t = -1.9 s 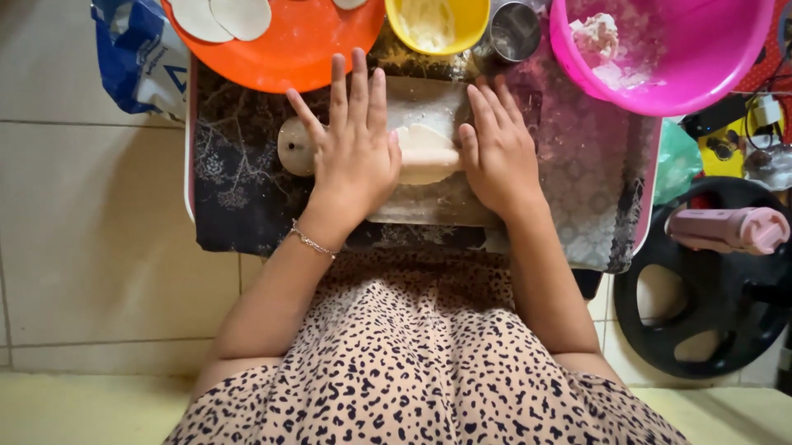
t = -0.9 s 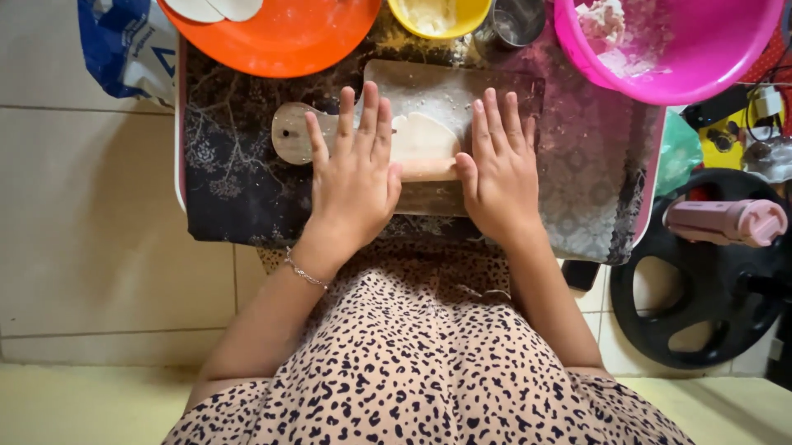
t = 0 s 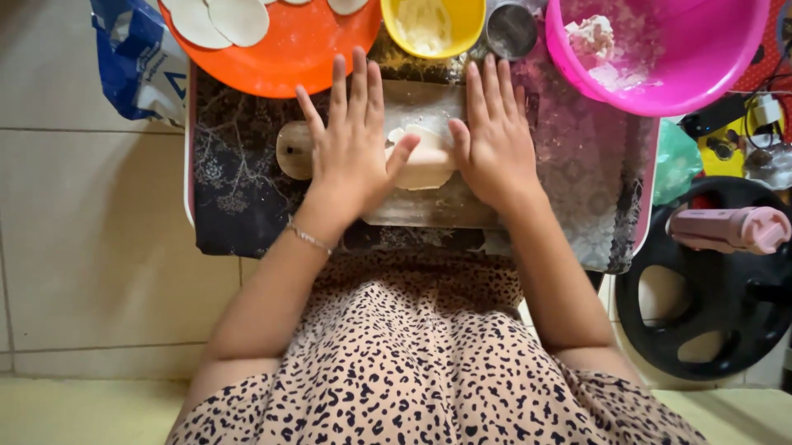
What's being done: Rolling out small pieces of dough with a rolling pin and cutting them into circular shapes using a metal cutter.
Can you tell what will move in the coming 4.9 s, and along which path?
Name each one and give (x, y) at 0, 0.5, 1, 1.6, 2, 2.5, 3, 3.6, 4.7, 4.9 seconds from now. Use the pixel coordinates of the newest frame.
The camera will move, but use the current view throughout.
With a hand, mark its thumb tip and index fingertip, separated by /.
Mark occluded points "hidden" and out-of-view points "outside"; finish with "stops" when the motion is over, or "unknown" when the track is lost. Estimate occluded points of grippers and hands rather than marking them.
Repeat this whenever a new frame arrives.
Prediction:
wooden rolling pin: (427, 158) (425, 162) (421, 147) (417, 161) (460, 190) (516, 141) (504, 146) stops
flattened piece of dough: (421, 158) (421, 158) (421, 158) (421, 158) (421, 158) (421, 158) (405, 160) stops
left hand: (417, 128)/(372, 63) (410, 138)/(375, 75) (400, 102)/(361, 38) (388, 116)/(378, 68) (372, 104)/(379, 98) (399, 140)/(400, 127) (391, 145)/(390, 139) (381, 138)/(379, 139) (373, 165)/(383, 153) (369, 168)/(382, 147)
right hand: (455, 117)/(474, 65) (442, 138)/(465, 79) (438, 108)/(463, 49) (423, 150)/(434, 86) (463, 191)/(477, 173) (508, 162)/(538, 145) (404, 150)/(406, 134) (407, 150)/(400, 132) stops

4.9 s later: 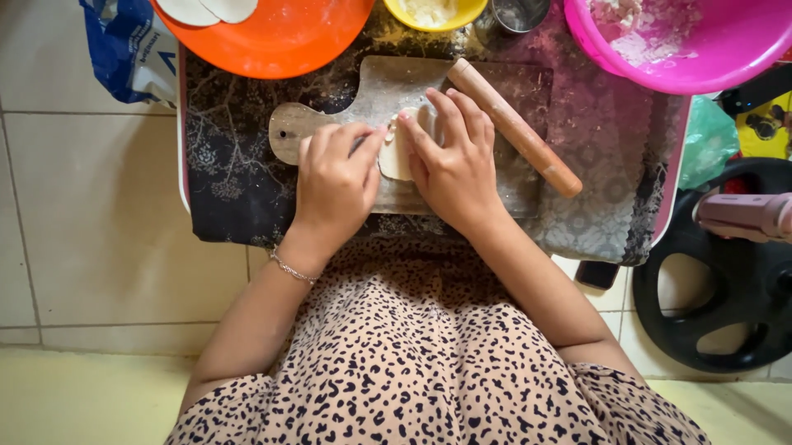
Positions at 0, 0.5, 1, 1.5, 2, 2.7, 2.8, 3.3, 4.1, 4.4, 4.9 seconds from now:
wooden rolling pin: (515, 127) (515, 127) (515, 127) (515, 127) (515, 127) (515, 127) (515, 127) (515, 127) (519, 131) (441, 133) (435, 122)
flattened piece of dough: (405, 148) (403, 150) (402, 150) (402, 155) (401, 151) (403, 149) (403, 151) (407, 150) (436, 151) stops
left hand: (372, 153)/(386, 132) (382, 147)/(395, 134) (375, 154)/(394, 136) (387, 161)/(392, 130) (389, 116)/(389, 111) (386, 127)/(386, 127) (389, 127)/(384, 126) (392, 157)/(395, 125) (421, 173)/(417, 136) (377, 87)/(380, 67) (406, 58)/outside
right hand: (412, 137)/(402, 117) (410, 136)/(402, 117) (412, 139)/(399, 116) (407, 145)/(404, 116) (408, 143)/(400, 121) (409, 139)/(401, 118) (411, 142)/(401, 120) (410, 143)/(401, 119) (518, 162)/(539, 133) (477, 158)/(479, 122) (483, 88)/(516, 40)

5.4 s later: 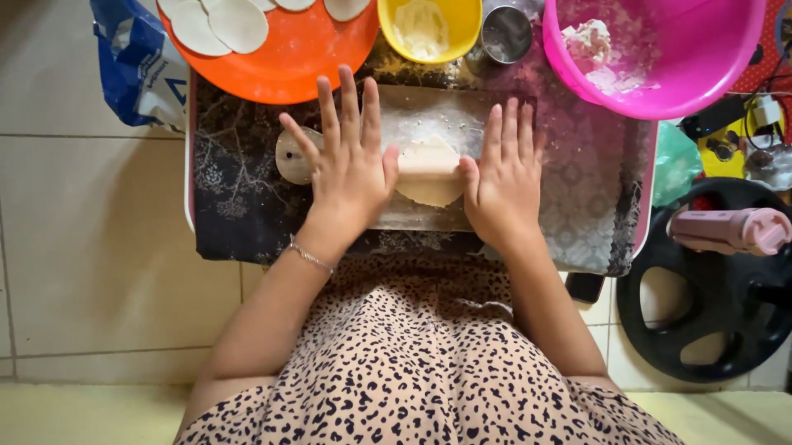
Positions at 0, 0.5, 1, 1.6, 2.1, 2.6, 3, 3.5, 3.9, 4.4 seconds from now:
wooden rolling pin: (428, 166) (429, 172) (432, 165) (431, 141) (430, 151) (428, 144) (429, 154) (428, 133) (427, 130) (431, 146)
left hand: (397, 145)/(367, 79) (394, 150)/(368, 85) (376, 138)/(372, 71) (425, 92)/(401, 23) (421, 110)/(390, 44) (412, 96)/(383, 29) (417, 120)/(388, 56) (412, 79)/(385, 16) (412, 76)/(383, 13) (422, 106)/(386, 42)
right hand: (463, 157)/(498, 110) (462, 164)/(503, 115) (465, 150)/(492, 96) (480, 105)/(479, 37) (457, 118)/(479, 53) (461, 94)/(487, 34) (457, 121)/(482, 58) (450, 78)/(476, 21) (450, 75)/(476, 17) (447, 107)/(476, 48)

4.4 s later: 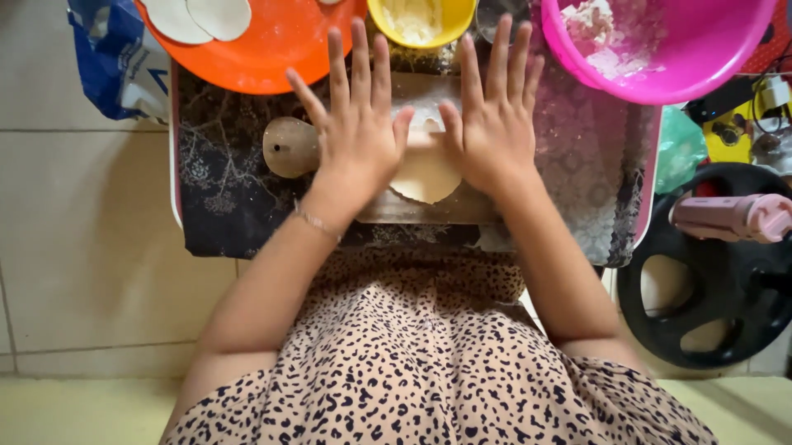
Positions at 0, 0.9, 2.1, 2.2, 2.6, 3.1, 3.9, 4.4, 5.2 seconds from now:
wooden rolling pin: (424, 141) (426, 116) (537, 143) (539, 144) (545, 141) (523, 130) (430, 153) (429, 157) (430, 191)
flattened piece of dough: (426, 164) (420, 164) (419, 153) (418, 152) (434, 170) (427, 150) stops
left hand: (414, 99)/(375, 34) (419, 191)/(374, 153) (433, 196)/(426, 179) (428, 189)/(420, 185) (430, 151)/(434, 148) (403, 147)/(387, 105) (404, 114)/(377, 40) (405, 122)/(380, 52) (406, 184)/(391, 124)
right hand: (440, 100)/(469, 38) (446, 130)/(454, 109) (532, 164)/(550, 148) (533, 164)/(551, 148) (541, 164)/(557, 147) (524, 155)/(539, 138) (476, 110)/(499, 72) (469, 118)/(496, 67) (467, 172)/(497, 123)

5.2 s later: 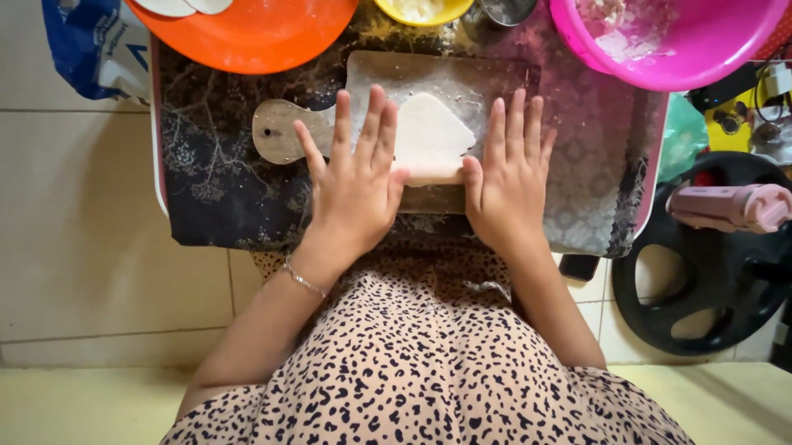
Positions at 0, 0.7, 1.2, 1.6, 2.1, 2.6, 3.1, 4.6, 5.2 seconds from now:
wooden rolling pin: (431, 174) (426, 96) (428, 122) (427, 160) (427, 89) (425, 64) (425, 73) (422, 141) (421, 70)
left hand: (406, 166)/(391, 103) (398, 3)/outside (409, 66)/outside (412, 140)/(380, 72) (418, 4)/outside outside outside (410, 106)/(359, 39) outside
right hand: (468, 155)/(500, 104) (455, 14)/outside (450, 67)/(480, 2) (450, 134)/(477, 75) (447, 7)/outside outside outside (440, 110)/(475, 46) outside

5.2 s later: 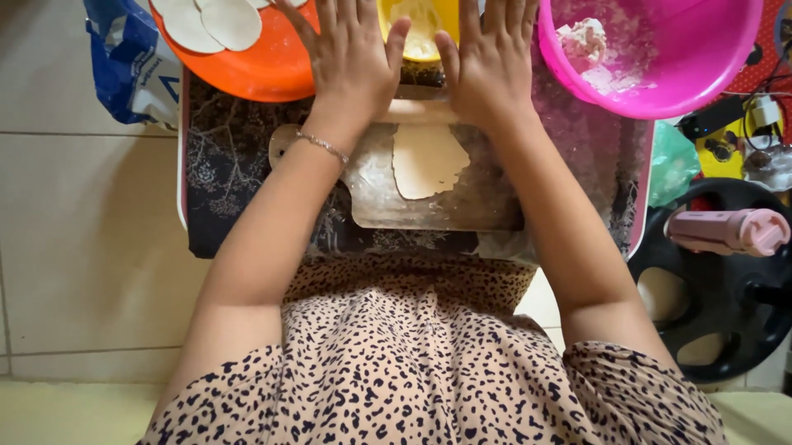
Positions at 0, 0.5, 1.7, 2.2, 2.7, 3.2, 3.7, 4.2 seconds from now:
wooden rolling pin: (420, 111) (420, 144) (454, 222) (577, 190) stops
round metal cutter: (503, 46) (503, 46) (503, 46) (510, 62) (436, 177) (432, 182) (433, 188) (425, 182)
left hand: (405, 15)/outside (414, 90)/(362, 24) (406, 114)/(412, 89) (498, 77)/(500, 84) (410, 210)/(416, 200) (404, 198)/(414, 162) (371, 182)/(380, 151) (354, 185)/(364, 164)
right hand: (438, 32)/outside (426, 108)/(466, 40) (466, 237)/(480, 237) (567, 205)/(590, 206) (442, 222)/(480, 159) (420, 209)/(463, 149) (412, 208)/(436, 130) (395, 192)/(400, 173)

